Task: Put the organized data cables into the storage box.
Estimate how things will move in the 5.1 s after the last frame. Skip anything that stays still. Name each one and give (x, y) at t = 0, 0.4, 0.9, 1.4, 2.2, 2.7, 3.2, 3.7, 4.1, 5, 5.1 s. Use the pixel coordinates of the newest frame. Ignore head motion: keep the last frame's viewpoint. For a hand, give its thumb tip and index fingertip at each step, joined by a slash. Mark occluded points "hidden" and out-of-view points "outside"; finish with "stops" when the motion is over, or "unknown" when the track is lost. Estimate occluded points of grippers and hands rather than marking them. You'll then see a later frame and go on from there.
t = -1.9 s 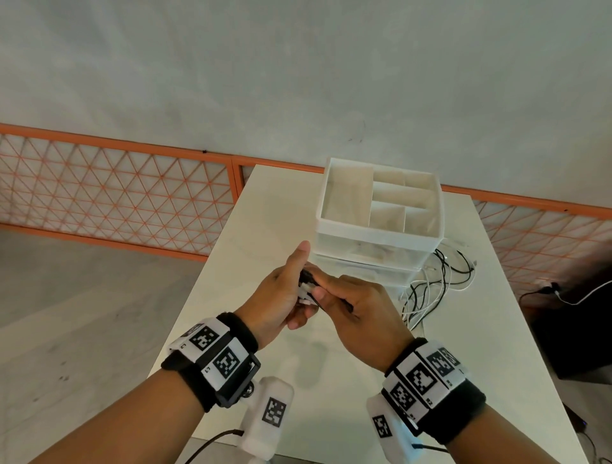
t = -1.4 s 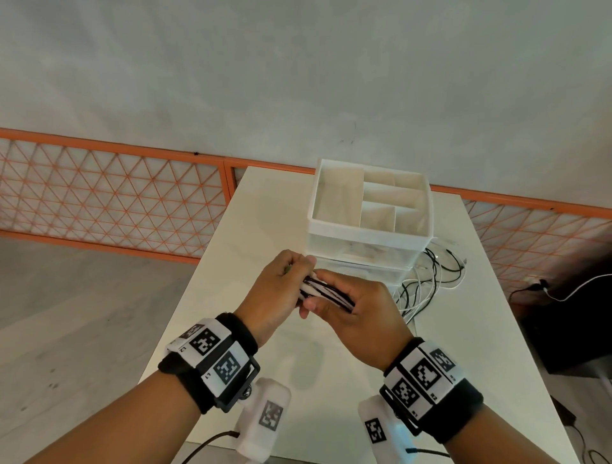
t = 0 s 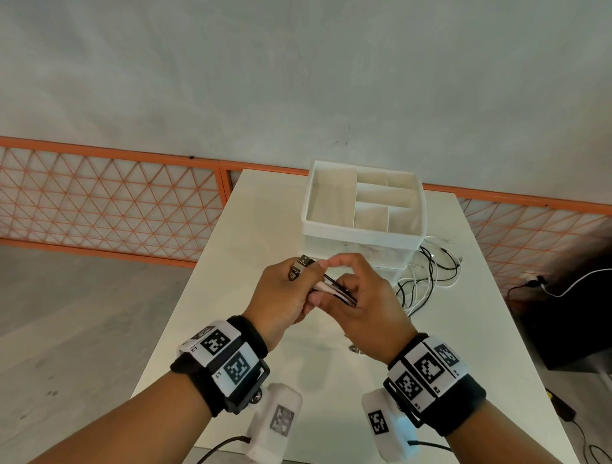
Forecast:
bundle of black and white data cables: (325, 283) (319, 283) (323, 289) (319, 287) (325, 289) (359, 264) (350, 238) (353, 199) (338, 220) (339, 277) (340, 268)
left hand: (325, 261)/(319, 284) (304, 264)/(315, 265) (317, 254)/(317, 280) (303, 261)/(321, 275) (343, 225)/(342, 239) (365, 241)/(331, 282) (330, 212)/(318, 251) (311, 176)/(315, 217) (388, 191)/(389, 232) (356, 314)/(335, 298) (345, 296)/(327, 297)
right hand: (315, 292)/(325, 266) (322, 284)/(327, 287) (307, 286)/(316, 273) (322, 289)/(322, 283) (320, 289)/(334, 303) (369, 254)/(354, 255) (392, 247)/(374, 260) (415, 227)/(395, 230) (349, 223)/(333, 230) (347, 299)/(367, 283) (346, 285)/(365, 275)

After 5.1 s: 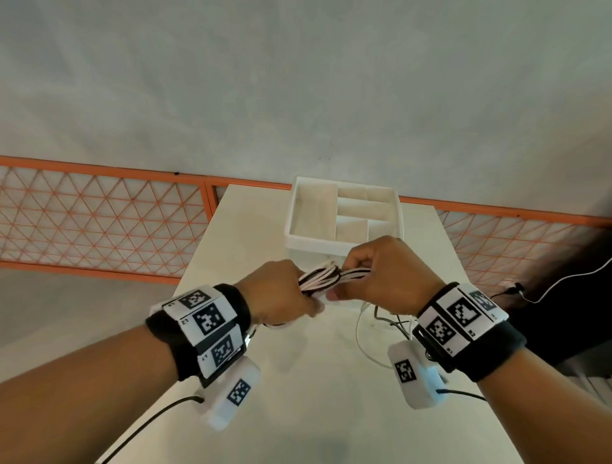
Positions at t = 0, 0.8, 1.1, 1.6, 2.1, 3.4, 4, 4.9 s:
bundle of black and white data cables: (320, 280) (294, 259) (261, 234) (279, 272) (302, 256) (269, 232) (304, 265) (288, 245)
left hand: (326, 308)/(309, 309) (339, 233)/(333, 259) (272, 188)/(277, 206) (316, 257)/(309, 275) (317, 265)/(306, 274) (285, 200)/(289, 205) (330, 277)/(324, 279) (308, 241)/(312, 240)
right hand: (326, 296)/(344, 286) (309, 285)/(294, 263) (326, 290)/(320, 277) (325, 293)/(357, 302) (339, 241)/(340, 251) (327, 266)/(313, 253) (337, 270)/(330, 266) (324, 243)/(315, 234)

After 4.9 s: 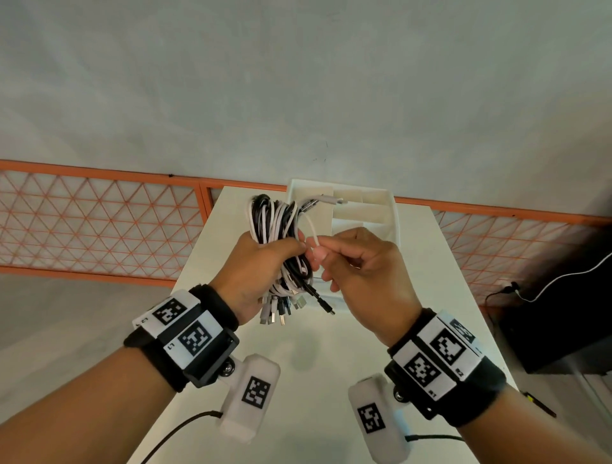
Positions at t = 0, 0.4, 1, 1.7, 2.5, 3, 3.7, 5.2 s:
bundle of black and white data cables: (282, 251) (284, 256) (287, 261) (297, 263) (295, 263) (288, 263) (286, 265) (304, 251)
left hand: (302, 247)/(306, 246) (318, 232)/(317, 247) (306, 256)/(311, 258) (324, 276)/(332, 264) (310, 276)/(319, 264) (315, 234)/(324, 249) (316, 254)/(326, 255) (305, 254)/(299, 229)
right hand: (319, 248)/(310, 239) (307, 256)/(304, 268) (326, 227)/(330, 221) (320, 260)/(317, 257) (328, 241)/(318, 233) (317, 251)/(308, 241) (312, 273)/(298, 253) (285, 290)/(308, 236)

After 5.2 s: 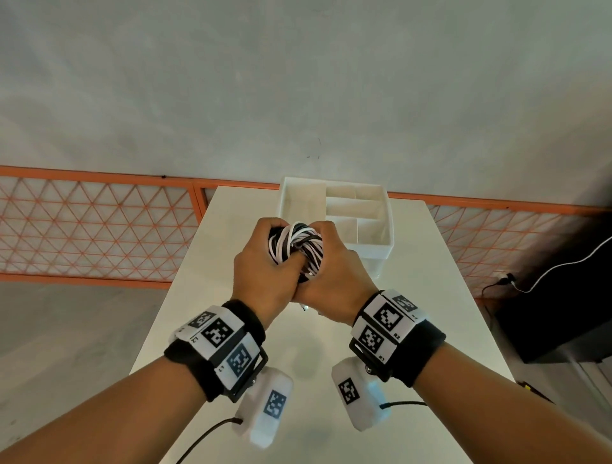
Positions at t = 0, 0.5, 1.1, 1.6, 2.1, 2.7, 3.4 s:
bundle of black and white data cables: (296, 249) (302, 274) (340, 296) (354, 297) (322, 273) (317, 301) (332, 296)
clear plastic drawer: (334, 299) (334, 299) (334, 299) (334, 283) (317, 299) stops
left hand: (298, 252)/(291, 227) (304, 271)/(303, 262) (329, 304)/(327, 285) (336, 272)/(331, 282) (328, 317)/(324, 333) (318, 305)/(323, 298) (323, 303)/(319, 310)
right hand: (279, 288)/(301, 233) (302, 303)/(306, 264) (350, 318)/(349, 287) (363, 323)/(362, 288) (339, 293)/(329, 256) (321, 322)/(312, 292) (338, 331)/(329, 313)

